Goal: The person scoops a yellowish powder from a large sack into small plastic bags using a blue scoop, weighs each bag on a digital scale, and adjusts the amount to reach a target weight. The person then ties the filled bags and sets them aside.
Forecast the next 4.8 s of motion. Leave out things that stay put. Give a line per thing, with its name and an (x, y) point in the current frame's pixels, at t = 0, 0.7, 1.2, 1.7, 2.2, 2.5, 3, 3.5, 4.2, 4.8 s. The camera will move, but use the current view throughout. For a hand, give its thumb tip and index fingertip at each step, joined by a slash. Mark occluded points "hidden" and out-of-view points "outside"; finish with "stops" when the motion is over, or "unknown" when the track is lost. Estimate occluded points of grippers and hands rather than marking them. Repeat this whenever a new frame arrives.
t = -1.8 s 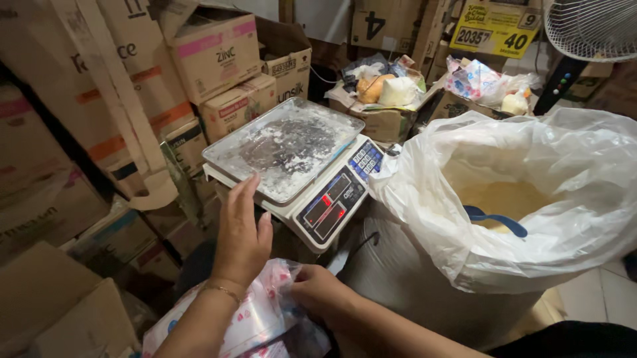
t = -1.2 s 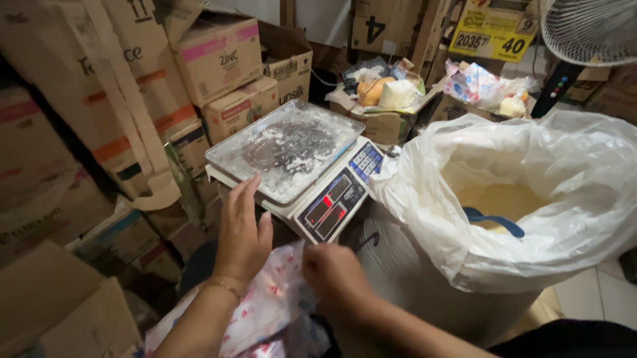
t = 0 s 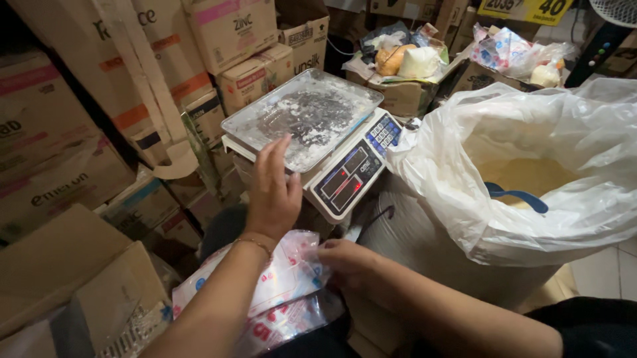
small clear plastic bag: hidden (339, 234) (403, 188) (459, 186) (471, 181) (461, 170) (418, 167) (411, 149) (397, 141) (424, 96)
translucent plastic container: hidden hidden hidden hidden hidden hidden hidden (487, 154) (473, 158) (477, 157)
printed pack of plastic bags: (271, 273) (273, 259) stops
left hand: (295, 174)/(287, 137) (294, 180)/(289, 141) (320, 168)/(315, 134) (467, 156)/(463, 155) (483, 141)/(483, 104) (458, 138)/(467, 148) (408, 155)/(429, 149) (399, 145)/(413, 129) (377, 134)/(395, 117) (400, 101)/(419, 86)
right hand: (313, 254)/(313, 256) (343, 224)/(344, 216) (440, 153)/(435, 156) (514, 151)/(486, 162) (480, 163)/(484, 156) (506, 143)/(493, 148) (465, 149)/(463, 139) (484, 165)/(495, 140) (456, 164)/(470, 160) (462, 174)/(465, 176)

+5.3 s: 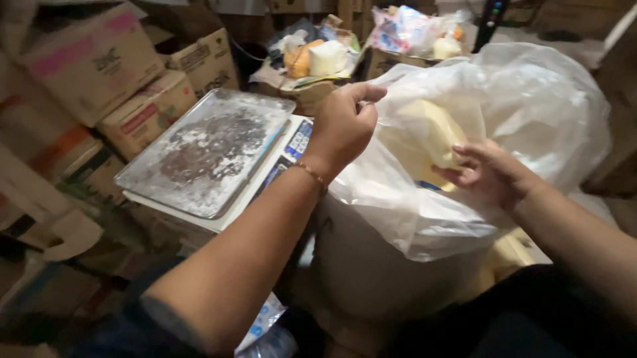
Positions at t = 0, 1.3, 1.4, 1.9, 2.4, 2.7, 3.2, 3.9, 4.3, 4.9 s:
small clear plastic bag: (378, 124) (423, 151) (422, 152) (414, 149) (411, 145) (430, 144) (437, 84) (275, 115) (186, 150) (199, 155)
translucent plastic container: (443, 134) (497, 66) (494, 64) (513, 48) (458, 105) hidden hidden hidden hidden hidden
left hand: (369, 105)/(380, 91) (436, 95)/(436, 99) (435, 97)/(437, 100) (422, 102)/(426, 92) (419, 101)/(428, 99) (422, 83)/(423, 67) (431, 150)/(430, 145) (270, 121)/(289, 115) (194, 151)/(176, 141) (204, 180)/(187, 153)
right hand: (455, 149)/(447, 143) (519, 70)/(525, 21) (516, 67)/(523, 18) (528, 65)/(551, 31) (428, 130)/(430, 111) (428, 99)/(440, 110) (451, 5)/(448, 14) (284, 40)/(300, 65) (214, 102)/(218, 118) (234, 121)/(241, 139)

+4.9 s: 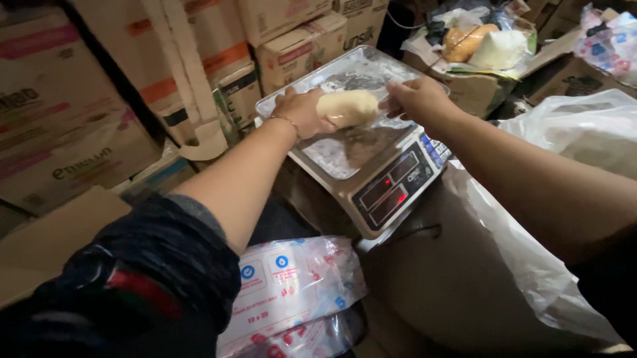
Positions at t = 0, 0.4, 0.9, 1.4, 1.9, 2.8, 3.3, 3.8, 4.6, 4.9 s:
small clear plastic bag: (350, 107) (359, 114) (368, 123) (368, 123) (368, 123) (358, 111) (365, 110) (342, 110) (334, 110) (328, 108)
blue plastic scoop: hidden hidden hidden (575, 210) (531, 119) (402, 119) (420, 121) (435, 120) (439, 117) (435, 114)
left hand: (334, 132)/(326, 99) (344, 130)/(330, 80) (532, 299)/(555, 247) (526, 292)/(548, 243) (439, 195)/(445, 148) (334, 121)/(332, 101) (342, 128)/(338, 82) (401, 116)/(401, 102) (400, 94)/(392, 81) (397, 84)/(389, 61)
right hand: (390, 83)/(385, 104) (483, 102)/(472, 116) (550, 234)/(554, 235) (594, 218)/(595, 224) (569, 136)/(570, 134) (425, 120)/(422, 129) (446, 133)/(441, 139) (458, 132)/(459, 135) (459, 130)/(460, 130) (461, 131)/(462, 131)

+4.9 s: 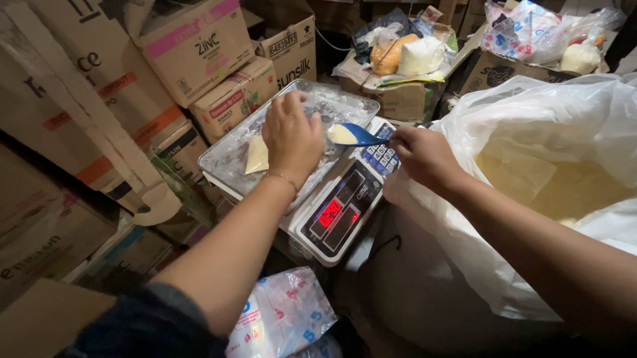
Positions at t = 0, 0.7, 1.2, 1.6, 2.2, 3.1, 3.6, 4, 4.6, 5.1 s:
small clear plastic bag: (262, 152) (284, 156) (284, 156) (284, 156) (286, 150) (288, 162) (288, 162) (288, 162) (288, 162) (272, 147)
blue plastic scoop: (358, 137) (514, 140) (559, 156) (393, 134) (334, 145) (499, 137) (559, 192) (541, 199) (517, 184) (518, 198)
left hand: (317, 118)/(304, 99) (457, 255)/(468, 218) (429, 261)/(437, 225) (354, 224)/(355, 201) (281, 172)/(270, 150) (298, 189)/(286, 157) (411, 252)/(411, 211) (445, 315)/(454, 277) (409, 283)/(419, 251) (366, 116)/(360, 120)
right hand: (391, 145)/(394, 144) (570, 159)/(554, 165) (588, 183)/(593, 175) (436, 122)/(437, 132) (370, 135)/(372, 145) (564, 152)/(550, 164) (578, 218)/(582, 205) (580, 219)/(579, 212) (562, 195)/(557, 195) (398, 161)/(392, 149)

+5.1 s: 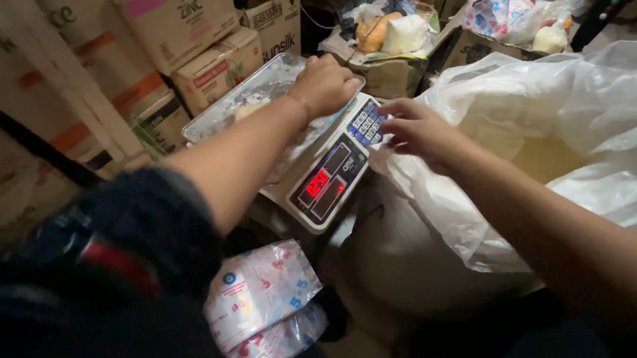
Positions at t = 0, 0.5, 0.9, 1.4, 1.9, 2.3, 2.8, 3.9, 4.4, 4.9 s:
small clear plastic bag: (261, 109) (292, 116) (274, 77) (281, 97) (334, 85) (441, 144) (517, 235) (549, 208) (543, 206) (539, 205)
blue plastic scoop: (497, 158) (499, 173) (500, 183) stops
left hand: (356, 79)/(350, 84) (334, 69)/(318, 75) outside/(229, 15) (261, 63)/(258, 45) (337, 8)/(330, 9) (501, 72)/(496, 69) (558, 205)/(564, 180) outside (553, 159)/(543, 177) (545, 180)/(537, 187)
right hand: (386, 125)/(381, 114) (316, 105)/(317, 109) (283, 28)/(284, 28) (294, 51)/(293, 48) (391, 14)/(395, 12) (467, 97)/(467, 95) (499, 168)/(505, 172) (552, 160)/(535, 134) (492, 176)/(493, 175) (487, 174)/(469, 170)

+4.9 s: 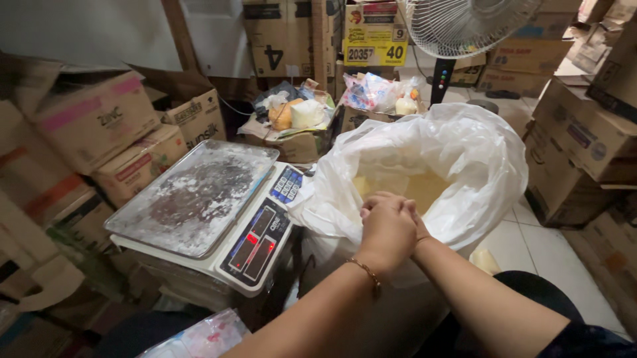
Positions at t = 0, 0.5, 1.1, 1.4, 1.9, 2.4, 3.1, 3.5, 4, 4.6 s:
small clear plastic bag: (397, 218) (396, 218) (390, 226) (391, 233) (374, 221) (500, 128) (390, 227) (386, 234) stops
left hand: (408, 202)/(407, 208) (417, 149)/(419, 160) (412, 194)/(403, 212) (405, 203)/(403, 212) (387, 198)/(379, 194) (444, 99)/(446, 103) (381, 193)/(381, 196) (382, 193)/(381, 194) (387, 202)/(383, 198) (390, 203)/(385, 193)
right hand: (383, 207)/(371, 207) (401, 167)/(401, 163) (412, 158)/(414, 181) (419, 180)/(421, 171) (416, 188)/(418, 206) (427, 141)/(417, 141) (387, 192)/(394, 192) (385, 197)/(394, 192) (392, 203)/(395, 200) (399, 206)/(402, 203)

